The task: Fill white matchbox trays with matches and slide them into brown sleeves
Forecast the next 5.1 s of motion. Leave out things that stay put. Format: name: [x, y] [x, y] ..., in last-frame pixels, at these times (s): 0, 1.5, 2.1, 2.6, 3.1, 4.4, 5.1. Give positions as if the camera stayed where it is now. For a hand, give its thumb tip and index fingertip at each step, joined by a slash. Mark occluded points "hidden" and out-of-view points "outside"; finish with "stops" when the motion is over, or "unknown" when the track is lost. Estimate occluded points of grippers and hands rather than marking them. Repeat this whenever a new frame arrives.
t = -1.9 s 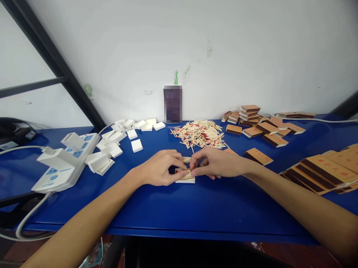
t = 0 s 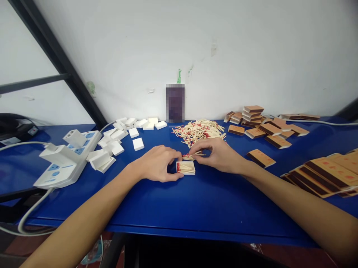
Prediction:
left hand: [183, 176]/[178, 166] [186, 179]/[181, 170] [184, 177]/[182, 168] [184, 175]/[184, 169] [184, 175]/[184, 169] [185, 169]/[186, 162] [184, 167]/[186, 159]
right hand: [191, 158]/[188, 159] [195, 167]/[197, 171] [192, 157]/[190, 157] [194, 158]/[188, 160] [196, 158]/[189, 160] [196, 154]/[194, 156] [197, 157]/[192, 158]

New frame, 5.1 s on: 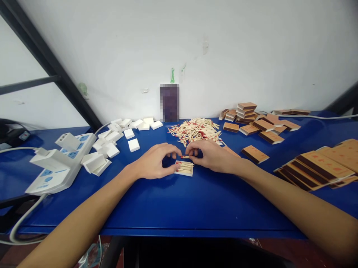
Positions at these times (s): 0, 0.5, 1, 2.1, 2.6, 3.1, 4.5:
white matchbox tray: [184, 169] [184, 169] [184, 169] [184, 169] [185, 170] [185, 169] [185, 161]
brown matchbox sleeve: [231, 151] [231, 151] [231, 151] [231, 151] [224, 158] [218, 165] [203, 159]
left hand: [179, 167]/[181, 158] [182, 155]/[182, 154] [181, 153]/[178, 155] [180, 175]/[177, 165] [185, 164]/[180, 164] [185, 177]/[186, 165] [185, 172]/[189, 159]
right hand: [192, 156]/[188, 157] [187, 153]/[183, 154] [185, 153]/[181, 154] [188, 163]/[195, 166] [199, 145]/[203, 150] [222, 171]/[222, 162] [206, 167]/[201, 158]

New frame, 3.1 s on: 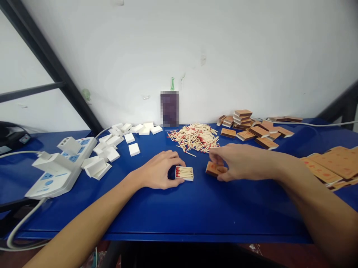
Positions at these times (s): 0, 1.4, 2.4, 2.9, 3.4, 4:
white matchbox tray: [184, 173] [185, 166] [186, 168] [182, 162] hidden hidden
brown matchbox sleeve: [216, 170] [202, 164] [200, 166] [192, 162] [190, 164] [236, 145]
left hand: [184, 181]/[185, 169] [185, 176]/[189, 164] [188, 177]/[187, 162] [189, 174]/[169, 167] [189, 176]/[170, 175] [187, 171]/[172, 176]
right hand: [220, 176]/[221, 167] [205, 171]/[200, 162] [201, 174]/[197, 164] [193, 170]/[186, 161] [190, 171]/[183, 158] [234, 151]/[231, 144]

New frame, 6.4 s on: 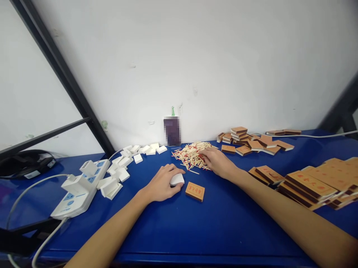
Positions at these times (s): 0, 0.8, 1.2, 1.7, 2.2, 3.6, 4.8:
white matchbox tray: [177, 179] [176, 177] [177, 163] [190, 190] [196, 200] stops
small bunch of red-tipped matches: hidden [192, 174] [184, 187] [196, 174] [195, 180] [192, 178] [196, 186]
left hand: [182, 184]/[186, 174] [181, 181]/[184, 172] [178, 167]/[171, 165] [187, 198]/[188, 186] [183, 177]/[186, 174] [183, 179]/[190, 179] [187, 182]/[192, 183]
right hand: [204, 156]/[198, 155] [195, 175]/[189, 177] [190, 186]/[183, 188] [200, 174]/[194, 177] [198, 174]/[193, 170] [200, 179]/[203, 182] [197, 175]/[201, 178]

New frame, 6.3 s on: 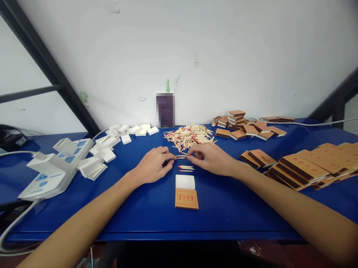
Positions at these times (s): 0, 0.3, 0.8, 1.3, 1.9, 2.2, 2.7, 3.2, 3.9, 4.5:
left hand: [173, 162]/[177, 160] [173, 162]/[178, 158] [171, 159]/[174, 158] [173, 160]/[177, 154] [172, 161]/[176, 160] [169, 159]/[173, 163] [170, 161]/[168, 159] [168, 156]/[170, 157] [174, 162]/[180, 164] [172, 163]/[180, 165]
right hand: [189, 159]/[190, 162] [191, 157]/[188, 158] [191, 157]/[189, 158] [190, 159]/[183, 159] [191, 158]/[191, 161] [192, 158]/[192, 160] [191, 157]/[189, 159] [190, 159]/[188, 161] [195, 150]/[190, 150] [192, 148]/[191, 150]

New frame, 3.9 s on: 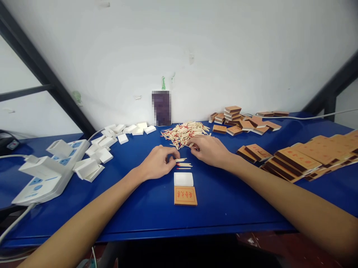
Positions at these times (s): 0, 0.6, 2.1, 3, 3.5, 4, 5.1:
right hand: [193, 148]/[188, 147] [189, 145]/[189, 148] [185, 158]/[187, 161] [182, 161]/[185, 162] [185, 162]/[186, 164] [191, 146]/[190, 148] [196, 147]/[194, 149]

